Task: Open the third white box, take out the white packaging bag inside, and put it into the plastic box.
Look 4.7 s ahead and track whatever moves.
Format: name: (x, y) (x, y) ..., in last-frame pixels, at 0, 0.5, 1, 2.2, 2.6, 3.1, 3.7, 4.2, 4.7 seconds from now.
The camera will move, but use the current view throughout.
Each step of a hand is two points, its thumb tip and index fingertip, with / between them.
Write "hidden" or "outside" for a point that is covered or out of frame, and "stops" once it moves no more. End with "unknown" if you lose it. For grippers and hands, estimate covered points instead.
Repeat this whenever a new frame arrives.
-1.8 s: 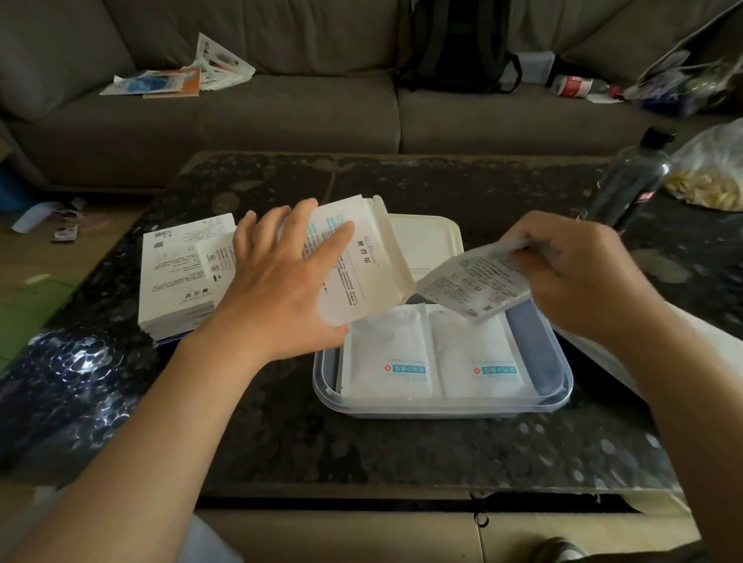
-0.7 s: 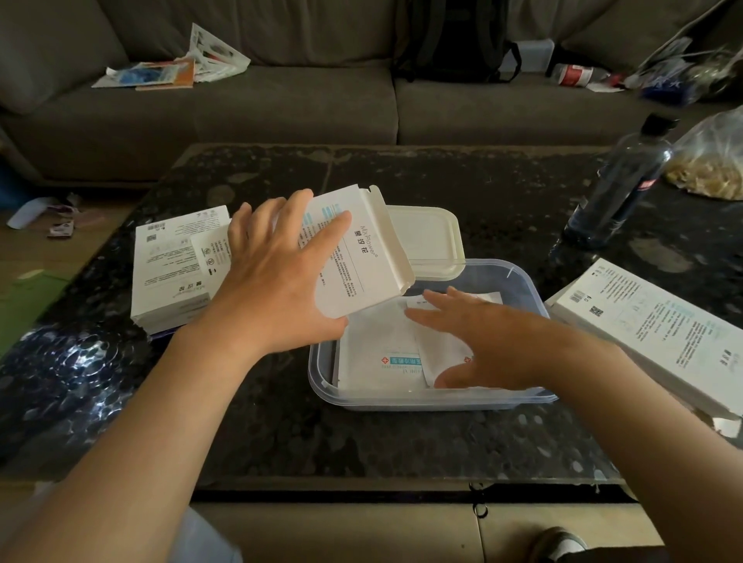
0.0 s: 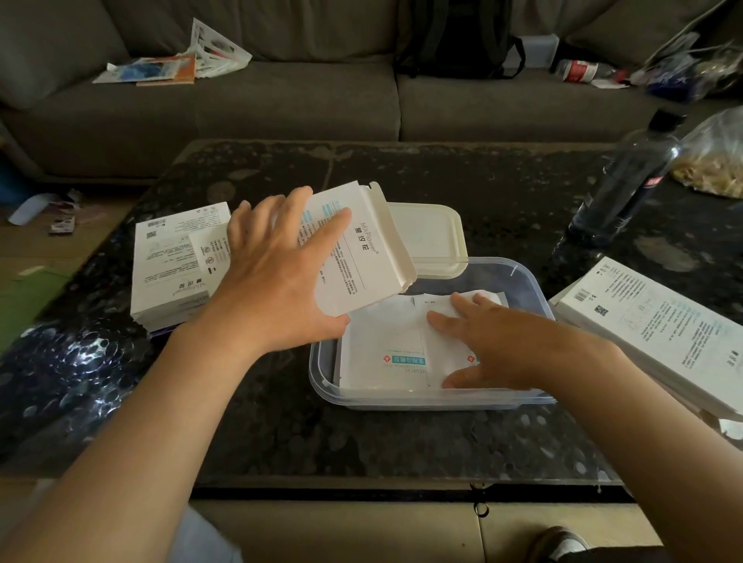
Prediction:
white printed cardboard box: (300, 258) (298, 257) (299, 258) (299, 258) (300, 258) (300, 259) (334, 262) (340, 271) (339, 270)
left hand: (349, 321)/(340, 214) (349, 322)/(341, 213) (349, 322)/(341, 214) (349, 322)/(342, 214) (349, 323)/(342, 215) (349, 322)/(344, 214) (372, 333)/(378, 217) (371, 339)/(395, 230) (367, 334)/(393, 227)
right hand: (438, 384)/(426, 307) (438, 384)/(439, 306) (434, 384)/(440, 304) (436, 382)/(446, 303) (433, 385)/(427, 297) (435, 383)/(425, 301) (429, 251)/(420, 245) (420, 261)/(397, 260) (410, 259)/(426, 267)

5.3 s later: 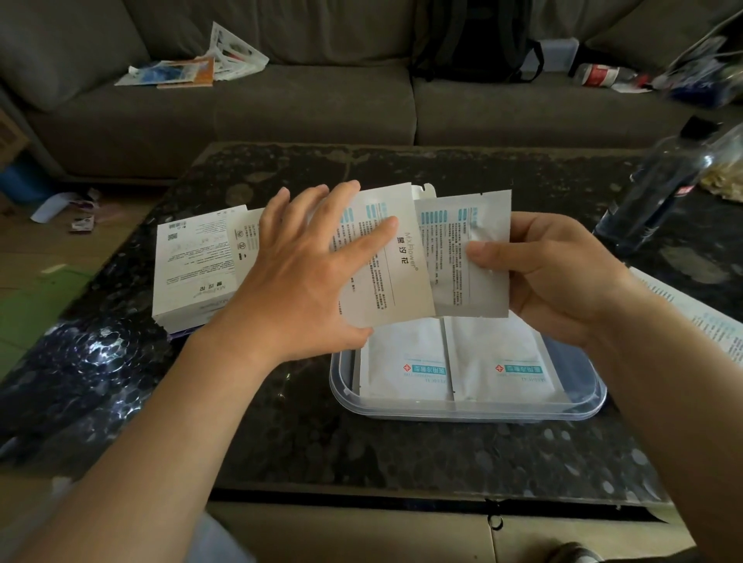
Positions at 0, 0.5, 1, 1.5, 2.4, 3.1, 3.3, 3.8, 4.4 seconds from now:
white printed cardboard box: (331, 261) (306, 257) (283, 248) (286, 249) (294, 256) (297, 258) (301, 259) (323, 263) (360, 273)
white sachet with teal label: (447, 255) (486, 236) (467, 276) (419, 349) (402, 348) stops
left hand: (373, 327)/(383, 219) (357, 322)/(351, 216) (355, 301)/(320, 194) (353, 300)/(320, 193) (359, 308)/(329, 205) (363, 311)/(333, 206) (361, 313)/(337, 209) (377, 327)/(367, 218) (392, 344)/(411, 229)
right hand: (468, 247)/(450, 228) (518, 224)/(506, 193) (502, 268)/(478, 261) (391, 369)/(383, 338) (406, 392)/(381, 320) (394, 386)/(367, 323) (394, 388)/(364, 329) (458, 248)/(448, 237) (436, 263)/(418, 261)

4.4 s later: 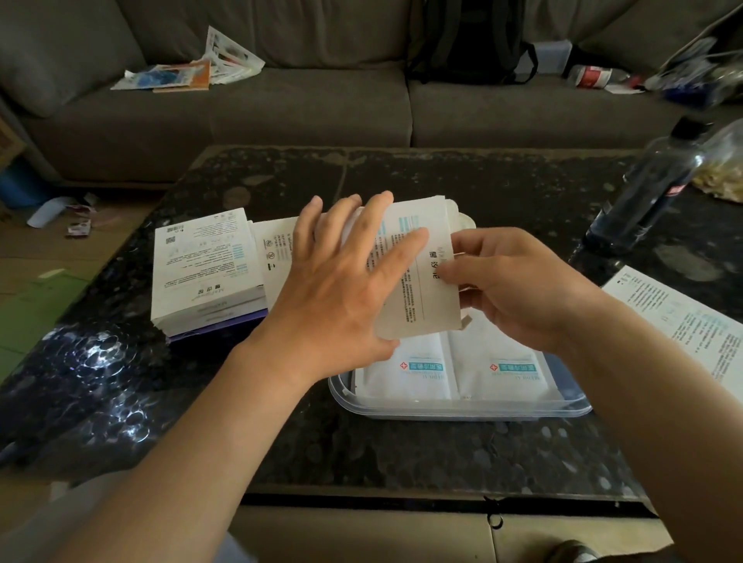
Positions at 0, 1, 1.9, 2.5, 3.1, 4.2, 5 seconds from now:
white printed cardboard box: (358, 274) (339, 269) (309, 265) (317, 265) (319, 266) (316, 270) (315, 272)
white sachet with teal label: hidden (465, 263) (484, 351) (483, 350) (492, 350) stops
left hand: (391, 344)/(408, 230) (376, 334)/(389, 223) (364, 318)/(353, 209) (371, 321)/(364, 212) stops
right hand: (433, 263)/(415, 262) (470, 265)/(463, 243) (480, 358)/(439, 322) (447, 370)/(425, 310) (462, 387)/(436, 320) (442, 390)/(441, 311) (450, 393)/(467, 342)

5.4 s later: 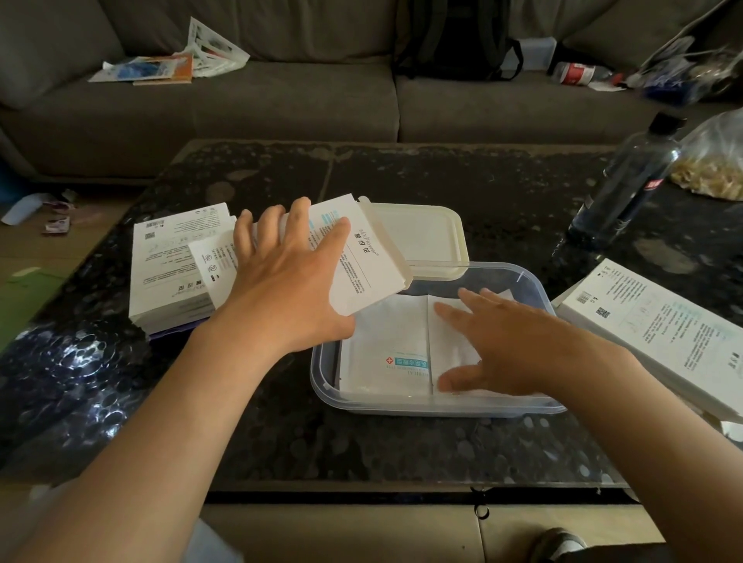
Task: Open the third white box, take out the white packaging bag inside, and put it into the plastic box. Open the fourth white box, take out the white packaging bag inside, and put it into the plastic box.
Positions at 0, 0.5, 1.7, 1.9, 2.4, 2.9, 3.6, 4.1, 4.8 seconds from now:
white printed cardboard box: (298, 266) (298, 265) (299, 267) (300, 267) (329, 270) (361, 273) (435, 263) (668, 286) (652, 321)
left hand: (358, 316)/(347, 210) (357, 314)/(348, 207) (356, 317)/(348, 210) (356, 318)/(349, 210) (370, 333)/(377, 219) (393, 345)/(413, 230) (469, 347)/(500, 219) (669, 300)/(666, 273) (661, 351)/(663, 338)
right hand: (431, 380)/(435, 299) (444, 387)/(437, 305) (419, 383)/(401, 305) (418, 383)/(402, 306) (456, 259)/(438, 254) (422, 274)/(394, 250) (510, 236)/(502, 234) outside (740, 349)/outside

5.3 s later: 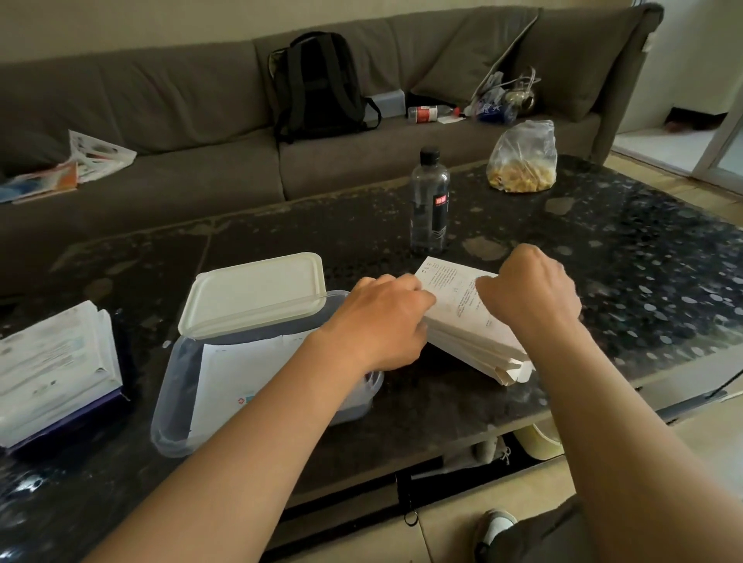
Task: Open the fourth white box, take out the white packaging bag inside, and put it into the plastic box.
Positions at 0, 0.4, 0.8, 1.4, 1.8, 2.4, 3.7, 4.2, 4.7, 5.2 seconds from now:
white printed cardboard box: (470, 304) (390, 304) stops
white printed cardboard box: (46, 362) (46, 362) (46, 362) (59, 354) (121, 310) (222, 297) (209, 344) (196, 344) stops
left hand: (426, 320)/(433, 299) (277, 312)/(279, 296) (108, 356)/(71, 330) (98, 350)/(53, 344) (123, 309)/(94, 288) (228, 389)/(215, 286) (227, 397)/(187, 287) (225, 393)/(178, 289) (226, 388)/(175, 285) (217, 393)/(169, 285)
right hand: (490, 282)/(501, 283) (301, 283)/(301, 285) (199, 321)/(197, 319) (184, 335)/(184, 335) (157, 311)/(161, 310) (249, 280)/(225, 270) (237, 324)/(235, 268) (232, 317)/(240, 317) (263, 294)/(265, 309) (264, 282)/(261, 292)

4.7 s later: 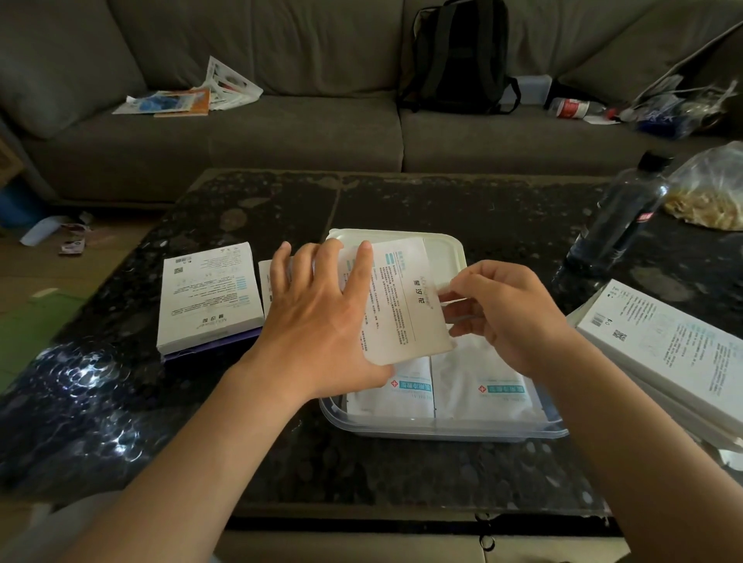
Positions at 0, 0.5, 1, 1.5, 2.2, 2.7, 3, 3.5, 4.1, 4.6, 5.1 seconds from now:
white printed cardboard box: (352, 305) (349, 305) (355, 304) (347, 304) (343, 300) (341, 299) (341, 300) (340, 300) (330, 296) (326, 294) (303, 278)
white sachet with teal label: hidden hidden hidden hidden hidden hidden hidden hidden (428, 294) (434, 287) (482, 255)
left hand: (398, 371)/(366, 245) (390, 374)/(363, 243) (391, 382)/(368, 245) (381, 377)/(357, 249) (371, 367)/(353, 247) (370, 362)/(352, 250) (370, 365)/(354, 250) (368, 363)/(354, 248) (364, 360)/(347, 243) (361, 355)/(338, 240) (347, 329)/(295, 225)
right hand: (450, 278)/(445, 295) (459, 266)/(448, 276) (429, 303)/(428, 281) (433, 306)/(450, 288) (434, 289)/(414, 289) (421, 295)/(407, 296) (413, 296)/(402, 297) (399, 296)/(398, 301) (411, 275)/(418, 278) (416, 283)/(410, 261) (499, 251)/(495, 227)

